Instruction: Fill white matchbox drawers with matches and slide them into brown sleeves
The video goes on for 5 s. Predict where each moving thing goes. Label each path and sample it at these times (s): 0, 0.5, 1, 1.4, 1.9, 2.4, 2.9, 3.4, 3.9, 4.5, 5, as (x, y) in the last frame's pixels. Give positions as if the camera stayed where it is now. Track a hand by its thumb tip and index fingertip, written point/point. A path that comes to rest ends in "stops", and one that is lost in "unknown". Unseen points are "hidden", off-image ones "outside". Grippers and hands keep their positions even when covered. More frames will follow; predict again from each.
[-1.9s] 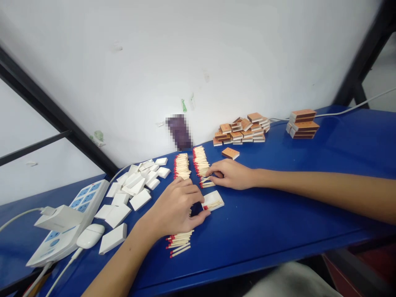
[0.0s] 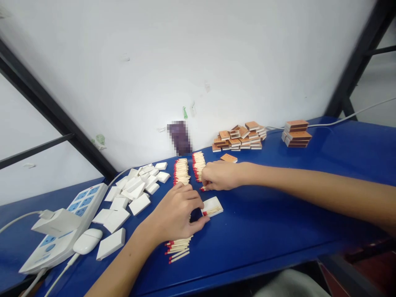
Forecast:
small bunch of red-tipped matches: (205, 188) (208, 189) (210, 189) (212, 188) (212, 187) (207, 202) (208, 207) (210, 208) (211, 207) hidden hidden
left hand: (208, 218)/(203, 214) (208, 219)/(203, 215) (209, 221)/(203, 216) (209, 218)/(202, 214) (209, 219)/(204, 214) (207, 215)/(200, 205) (206, 214)/(198, 210) (206, 214)/(206, 207) (206, 213)/(207, 208) (206, 212)/(202, 206) (206, 212)/(206, 205)
right hand: (206, 189)/(211, 189) (212, 189)/(214, 189) (216, 189)/(218, 190) (220, 193)/(220, 191) (221, 191)/(219, 188) (217, 207)/(220, 202) (217, 202)/(224, 205) (218, 203)/(216, 209) (222, 191)/(216, 186) (223, 197)/(223, 195) (213, 204)/(219, 203)

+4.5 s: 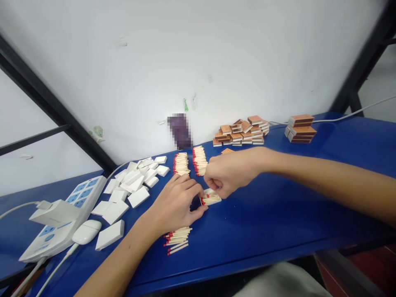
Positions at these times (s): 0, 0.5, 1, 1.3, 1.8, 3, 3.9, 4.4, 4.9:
right hand: (224, 191)/(223, 190) (213, 198)/(219, 198) (216, 195)/(220, 198) (214, 197)/(218, 198) (217, 166)/(213, 170) (212, 173)/(210, 175) (213, 173)/(212, 175) (212, 173)/(214, 175) (213, 176)/(214, 178)

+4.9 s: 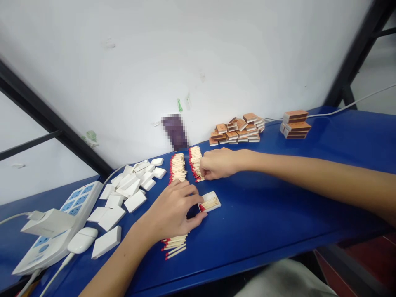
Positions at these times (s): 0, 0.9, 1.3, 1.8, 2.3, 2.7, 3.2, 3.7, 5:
right hand: (210, 176)/(211, 178) (207, 175)/(205, 171) (207, 178)/(205, 173) (209, 180)/(207, 178) (212, 177)/(210, 176) (208, 181)/(204, 179) (207, 177)/(206, 178) stops

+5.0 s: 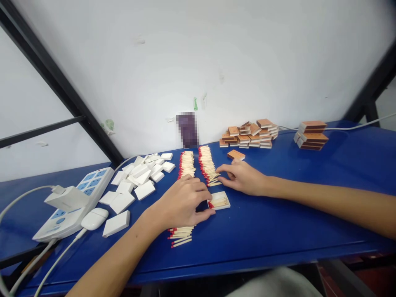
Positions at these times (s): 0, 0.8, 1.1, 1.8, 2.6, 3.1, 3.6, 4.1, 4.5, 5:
left hand: (215, 212)/(210, 204) (214, 211)/(210, 204) (215, 211)/(211, 205) (214, 210)/(210, 205) (212, 205)/(212, 193) (195, 186)/(205, 185) (197, 194)/(211, 185) (197, 199)/(210, 192) (199, 199)/(212, 194) (201, 198)/(211, 186)
right hand: (219, 179)/(217, 176) (222, 185)/(217, 186) (223, 185)/(218, 188) (223, 187)/(217, 188) (221, 186)/(214, 185) (221, 185)/(214, 185) (222, 184)/(219, 187) (226, 182)/(221, 185) (226, 184)/(220, 184) (226, 182)/(216, 183)

